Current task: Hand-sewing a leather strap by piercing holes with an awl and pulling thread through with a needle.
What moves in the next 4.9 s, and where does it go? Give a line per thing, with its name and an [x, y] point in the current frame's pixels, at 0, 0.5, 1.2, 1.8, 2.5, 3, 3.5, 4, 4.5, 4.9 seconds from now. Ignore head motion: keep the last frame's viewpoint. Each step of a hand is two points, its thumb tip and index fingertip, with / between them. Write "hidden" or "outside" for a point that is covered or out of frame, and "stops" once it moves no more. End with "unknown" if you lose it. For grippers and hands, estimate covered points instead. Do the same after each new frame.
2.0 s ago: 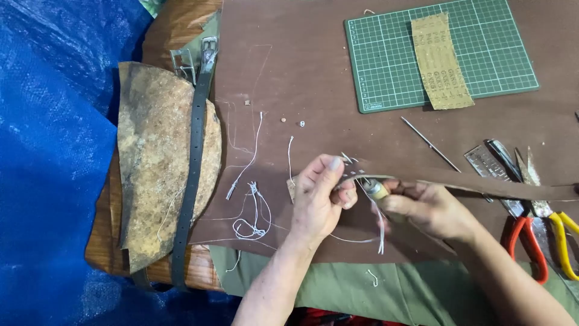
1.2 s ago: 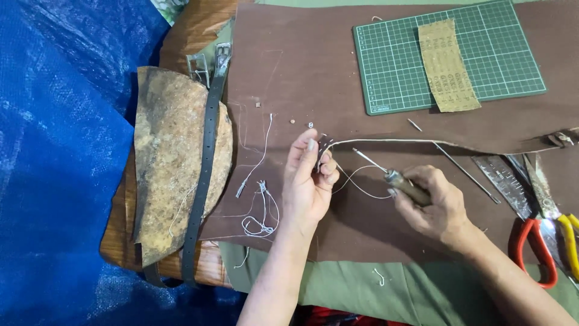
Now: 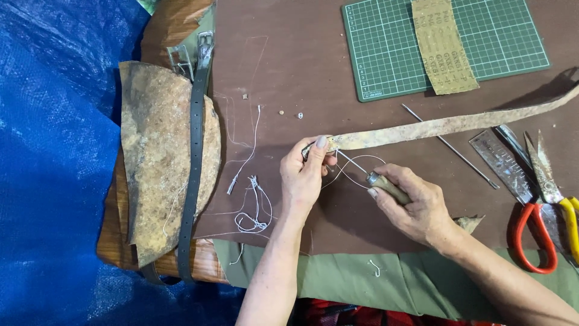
brown leather strap: [448, 125] [448, 129] [448, 132] [453, 129] [479, 146] [506, 153] [492, 160] [490, 163] [497, 161] [496, 161]
white sewing thread: [351, 168] [351, 168] [351, 168] [353, 168] [355, 156] [354, 157] [350, 157] stops
left hand: [324, 140]/[330, 138] [326, 140]/[332, 138] [330, 141]/[334, 137] [338, 148]/[339, 137] [373, 180]/[379, 188] [397, 197]/[400, 183] [387, 185]/[389, 200] [388, 180]/[394, 206] [389, 181]/[392, 202] [384, 180]/[399, 186]
right hand: [377, 192]/[377, 173] [378, 191]/[377, 170] [379, 192]/[377, 173] [380, 188]/[378, 168] [378, 192]/[382, 169] [429, 171]/[412, 173] [408, 181]/[401, 175] [413, 188]/[403, 186] [408, 181]/[393, 180] [406, 180]/[393, 179]

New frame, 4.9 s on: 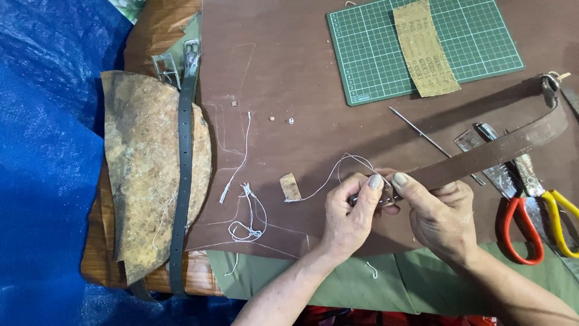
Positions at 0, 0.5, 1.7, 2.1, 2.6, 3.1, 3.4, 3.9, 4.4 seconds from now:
brown leather strap: [484, 156] [487, 151] [492, 144] [480, 131] [473, 177] [478, 177] [472, 169] [469, 163] [465, 160]
wooden-handled awl: hidden hidden hidden hidden [372, 184] [369, 190] [384, 194] [363, 186] [357, 194]
white sewing thread: [342, 158] [345, 164] [349, 157] [358, 172] [351, 176] [351, 203] [354, 160] [342, 153] [335, 161]
left hand: [379, 180]/[393, 184] [389, 167]/[394, 197] [382, 163]/[394, 181] [351, 149]/[367, 168] [340, 158]/[357, 179] [349, 164]/[355, 168] [377, 181]/[364, 160] [368, 169]/[354, 164] [361, 170]/[355, 173]
right hand: [399, 178]/[386, 178] [408, 162]/[398, 171] [391, 160]/[385, 171] [379, 183]/[359, 174] [366, 196]/[372, 181] [377, 196]/[369, 192] [389, 198]/[375, 206] [362, 203]/[352, 199] [354, 210]/[349, 201]

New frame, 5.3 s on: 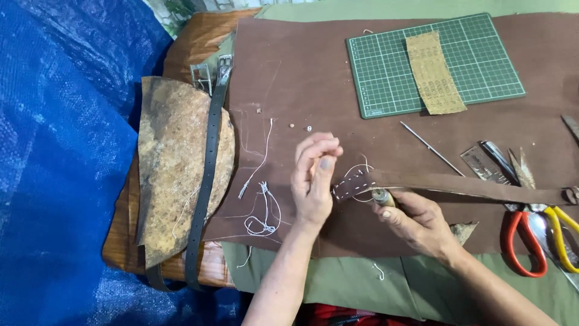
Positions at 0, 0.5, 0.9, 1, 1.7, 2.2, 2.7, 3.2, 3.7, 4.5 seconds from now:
brown leather strap: [457, 185] [443, 191] [445, 181] [445, 180] [435, 187] [434, 190] [445, 172] [444, 169] [445, 170] [449, 188]
wooden-handled awl: [383, 197] [378, 207] [378, 199] [378, 199] [371, 205] [370, 210] [381, 197] [381, 195] [377, 195] [375, 205]
white sewing thread: [356, 168] [368, 173] [354, 169] [354, 169] [350, 167] [347, 169] [346, 200] [347, 200] [349, 201] [353, 169]
left hand: [329, 157]/[337, 144] [348, 178]/[362, 169] [339, 174]/[341, 170] [340, 176]/[343, 172] [339, 174]/[338, 172] [337, 169]/[337, 168] [339, 166]/[341, 164] [339, 169]/[342, 168] [339, 175]/[343, 176] [343, 171]/[342, 171]
right hand: [384, 213]/[377, 196] [379, 222]/[373, 204] [380, 216]/[372, 197] [380, 215]/[372, 197] [370, 216]/[365, 197] [369, 219]/[362, 201] [382, 213]/[376, 196] [380, 210]/[376, 192] [373, 210]/[374, 190] [377, 219]/[368, 197]

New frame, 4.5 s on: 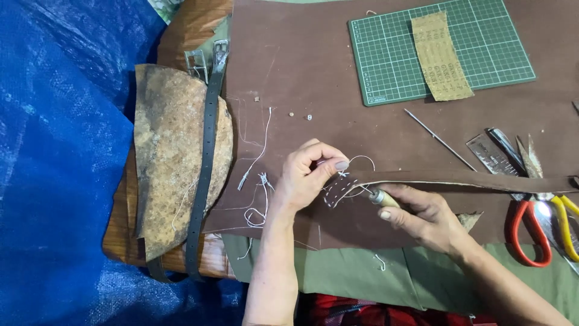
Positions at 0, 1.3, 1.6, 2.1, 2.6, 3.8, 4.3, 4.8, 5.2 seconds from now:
brown leather strap: [457, 178] [471, 151] [476, 141] [481, 137] [485, 145] [485, 151] [472, 188] [471, 179] [473, 177]
wooden-handled awl: [379, 197] [382, 185] [386, 180] [388, 186] [388, 188] [382, 199] [388, 185] [380, 192] [384, 185]
white sewing thread: [356, 159] [356, 177] [365, 178] [365, 153] [368, 159] [367, 178] [367, 172] stops
left hand: [346, 162]/[345, 161] [326, 148]/[336, 133] [353, 151]/[360, 140] [377, 168]/[366, 157] [382, 168]/[370, 159] [353, 157]/[351, 150] [345, 141]/[355, 152] [332, 133]/[346, 153] [335, 137]/[353, 151]
right hand: [381, 210]/[372, 188] [384, 199]/[379, 184] [388, 192]/[383, 178] [383, 202]/[381, 188] [392, 193]/[379, 186] [387, 207]/[370, 206] [385, 196]/[388, 182] [382, 202]/[376, 199] [376, 197]/[386, 178]

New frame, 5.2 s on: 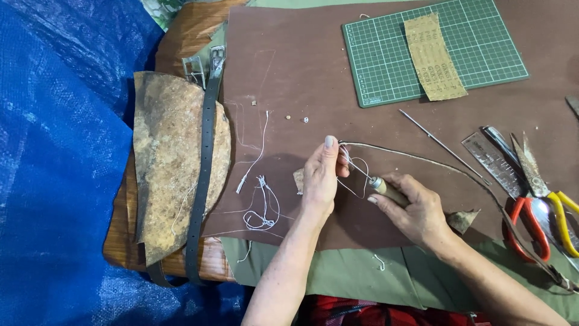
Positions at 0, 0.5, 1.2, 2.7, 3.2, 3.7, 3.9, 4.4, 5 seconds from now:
brown leather strap: [466, 175] [466, 174] [463, 181] [488, 127] [499, 116] [495, 110] [502, 99] stops
wooden-handled awl: [379, 185] [381, 186] [435, 158] [424, 112] [444, 109] [445, 109] [442, 106] [459, 109] [424, 124]
white sewing thread: [356, 172] [356, 172] [363, 193] [388, 151] [388, 151] [432, 95] [424, 98] [383, 90] [392, 75]
left hand: [330, 138]/[348, 151] [326, 137]/[347, 147] [350, 143]/[359, 161] [285, 108]/[284, 104] [323, 99]/[321, 100] [364, 117]/[365, 135] [360, 120]/[363, 135] [369, 127]/[379, 133] [374, 125]/[383, 136]
right hand: [371, 197]/[381, 177] [375, 198]/[381, 181] [418, 169]/[436, 153] [410, 128]/[423, 118] [431, 121]/[445, 109] [433, 122]/[444, 110] [430, 117]/[440, 100] [440, 120]/[453, 111] [398, 134]/[412, 128]

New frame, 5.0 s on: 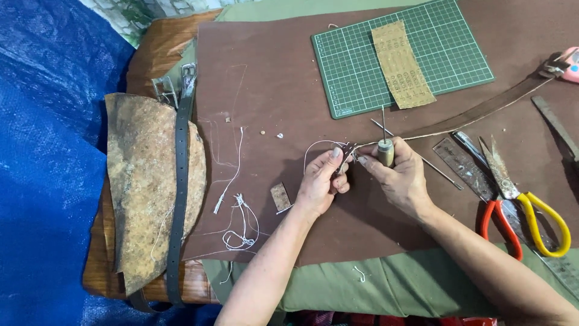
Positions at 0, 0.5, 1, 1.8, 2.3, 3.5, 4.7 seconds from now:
brown leather strap: [452, 122] [452, 124] [449, 122] [452, 120] [454, 116] [447, 114] [445, 111]
wooden-handled awl: [385, 148] [387, 148] [397, 142] [385, 149] [401, 142] [417, 142] [401, 140]
right hand: [362, 158]/[375, 152] [366, 159]/[376, 154] [366, 159]/[379, 152] [356, 162]/[364, 148] [371, 154]/[377, 146] [378, 152]/[392, 146] [374, 160]/[381, 147]

